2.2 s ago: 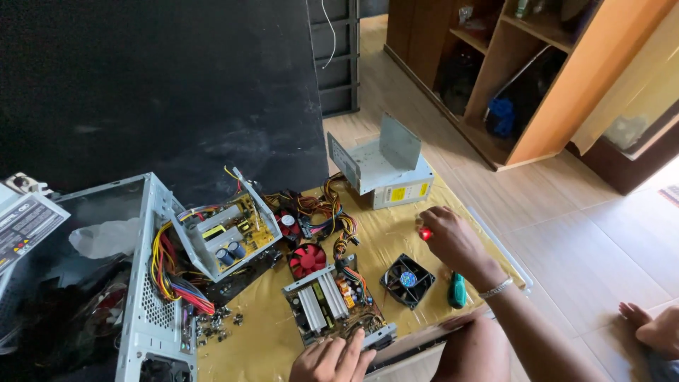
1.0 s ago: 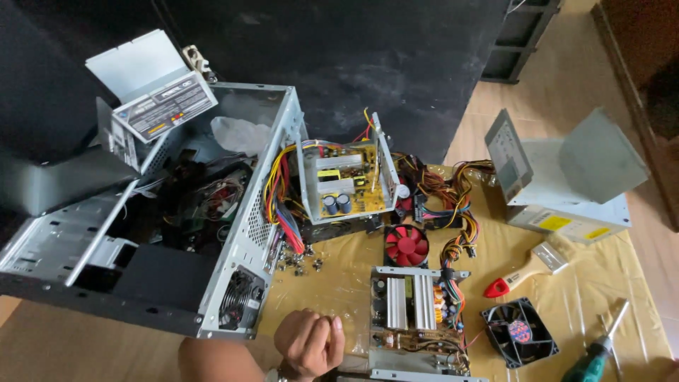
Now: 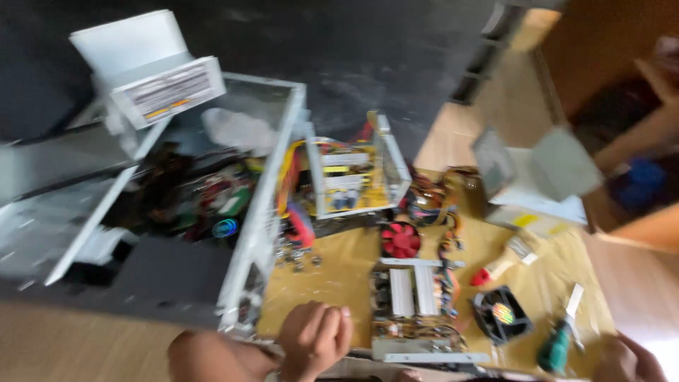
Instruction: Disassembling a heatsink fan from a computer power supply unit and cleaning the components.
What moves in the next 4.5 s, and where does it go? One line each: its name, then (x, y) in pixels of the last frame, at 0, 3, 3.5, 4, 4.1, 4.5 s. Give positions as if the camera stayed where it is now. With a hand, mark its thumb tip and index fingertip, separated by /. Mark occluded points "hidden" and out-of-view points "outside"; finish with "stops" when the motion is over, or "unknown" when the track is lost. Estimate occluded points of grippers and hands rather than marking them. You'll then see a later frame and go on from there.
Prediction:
green-handled screwdriver: (562, 327) hidden hidden (560, 313) (558, 314) (610, 342)
left hand: (345, 311)/(337, 326) (309, 275)/(306, 274) (326, 276)/(318, 269) (326, 274)/(323, 277) (331, 273)/(328, 268) (349, 301)/(344, 289)

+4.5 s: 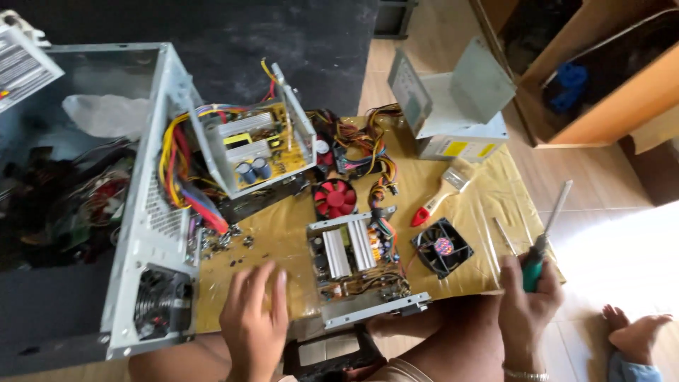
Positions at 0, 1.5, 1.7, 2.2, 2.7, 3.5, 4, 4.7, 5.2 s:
green-handled screwdriver: (540, 246) (498, 237) (486, 241) (466, 234) (462, 241) stops
black square cooling fan: (442, 247) (421, 241) (432, 250) (407, 279) (374, 280) (377, 251) (380, 242) (370, 246) (367, 251)
left hand: (281, 276)/(274, 264) (427, 256)/(417, 249) (449, 255)/(434, 244) (426, 259)/(426, 234) (383, 244)/(386, 248) (368, 289)/(352, 213) (366, 257)/(364, 219) (349, 238)/(347, 209) (347, 239)/(347, 208)
right hand: (508, 257)/(514, 269) (476, 248)/(478, 259) (479, 258)/(490, 243) (469, 250)/(482, 228) (477, 256)/(480, 246) (375, 289)/(395, 269) (396, 283)/(395, 238) (393, 279)/(405, 259) (402, 283)/(415, 256)

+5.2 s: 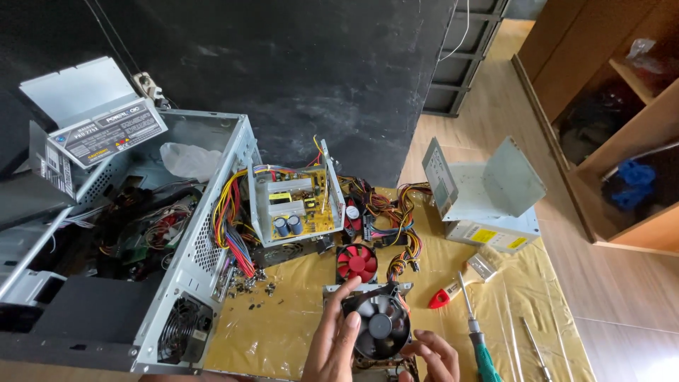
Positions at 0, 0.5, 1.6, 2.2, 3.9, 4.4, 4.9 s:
wooden paintbrush with red tip: (467, 277) (467, 277) (467, 277) (471, 349) (424, 378) outside (436, 361)
black square cooling fan: (379, 326) (377, 324) (371, 329) (368, 326) (370, 334) (366, 333) (367, 329)
left hand: (353, 312)/(361, 280) (357, 315)/(360, 280) (347, 312)/(354, 282) (343, 314)/(345, 284) (354, 337)/(368, 303) (347, 332)/(361, 299) (346, 334)/(359, 300)
right hand: (405, 370)/(422, 343) (402, 371)/(405, 342) (487, 317)/(447, 279) (465, 363)/(488, 351) (382, 368)/(384, 347) outside (403, 355)/(393, 347)

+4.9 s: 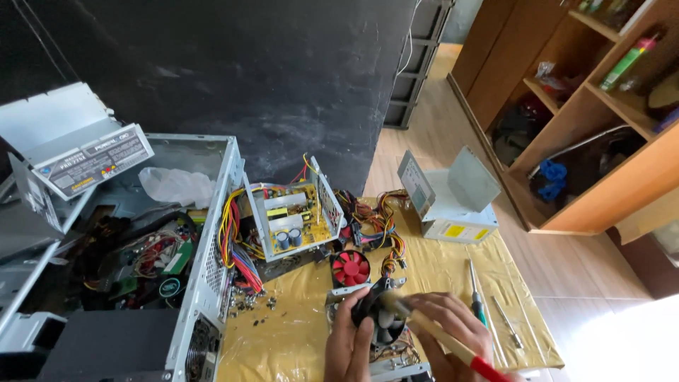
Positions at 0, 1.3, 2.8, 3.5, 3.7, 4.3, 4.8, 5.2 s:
wooden paintbrush with red tip: (440, 334) (461, 318) (497, 306) (480, 359) (502, 357) outside outside outside
black square cooling fan: (382, 316) (386, 315) (403, 335) (399, 319) (403, 316) (407, 314) (396, 318) (405, 321)
left hand: (368, 321)/(368, 294) (377, 322)/(368, 291) (394, 344)/(389, 314) (385, 322)/(374, 300) (386, 317)/(372, 290) (394, 314)/(379, 281) (384, 313)/(373, 285) (370, 311)/(387, 287)
right hand: (417, 331)/(407, 327) (424, 330)/(433, 305) (466, 309)/(455, 290) (461, 361)/(454, 361) (470, 344)/(468, 341) outside outside/(455, 360) (424, 377)/(429, 365)

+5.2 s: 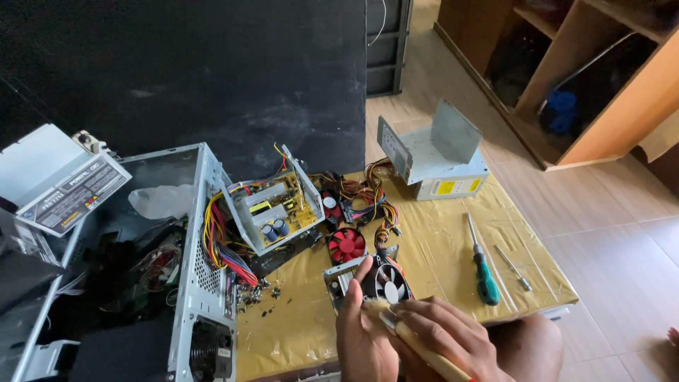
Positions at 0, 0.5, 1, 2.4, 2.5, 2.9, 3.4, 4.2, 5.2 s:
wooden paintbrush with red tip: (414, 342) (428, 343) (478, 275) (419, 241) stops
black square cooling fan: (388, 289) (391, 288) (382, 295) (418, 285) (419, 288) (380, 300) (367, 305) (375, 314) (377, 321)
left hand: (349, 285)/(370, 259) (371, 293)/(381, 266) (354, 290)/(361, 265) (361, 298)/(373, 280) (363, 297)/(372, 279) (369, 318)/(365, 292) (345, 325)/(350, 301) (356, 337)/(352, 318) (353, 334)/(358, 320)
right hand: (388, 341)/(395, 327) (399, 327)/(405, 319) (450, 281)/(450, 266) (446, 291)/(435, 271) (450, 293)/(438, 269) (416, 309)/(394, 286) (403, 309)/(391, 293) (407, 311)/(401, 307) (398, 343)/(395, 319)

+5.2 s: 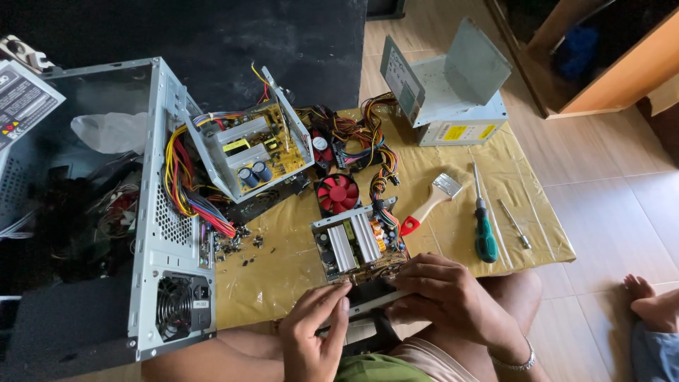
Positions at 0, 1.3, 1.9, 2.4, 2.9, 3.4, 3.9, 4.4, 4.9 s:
green-handled screwdriver: (480, 207) (480, 207) (480, 207) (480, 207) (480, 207) (480, 207) (480, 207) (480, 210) (494, 212)
black square cooling fan: (372, 290) (365, 291) (370, 292) (369, 293) (368, 292) (372, 276) (377, 272) stops
open power supply with large silver heatsinks: (360, 253) (360, 253) (360, 253) (360, 253) (360, 253) (359, 243) (369, 238) stops
left hand: (344, 300)/(350, 284) (340, 296)/(348, 294) (347, 297)/(353, 296) (345, 298)/(353, 297) (346, 301)/(352, 302) (366, 299)/(355, 294) (369, 305)/(350, 283) (273, 258)/(264, 251) (272, 264)/(272, 261)
right hand: (394, 312)/(392, 285) (391, 293)/(390, 282) (395, 287)/(395, 283) (393, 288)/(394, 285) (392, 305)/(388, 287) (402, 279)/(398, 271) (475, 224)/(478, 217) (475, 226)/(481, 216) (495, 234)/(493, 222)

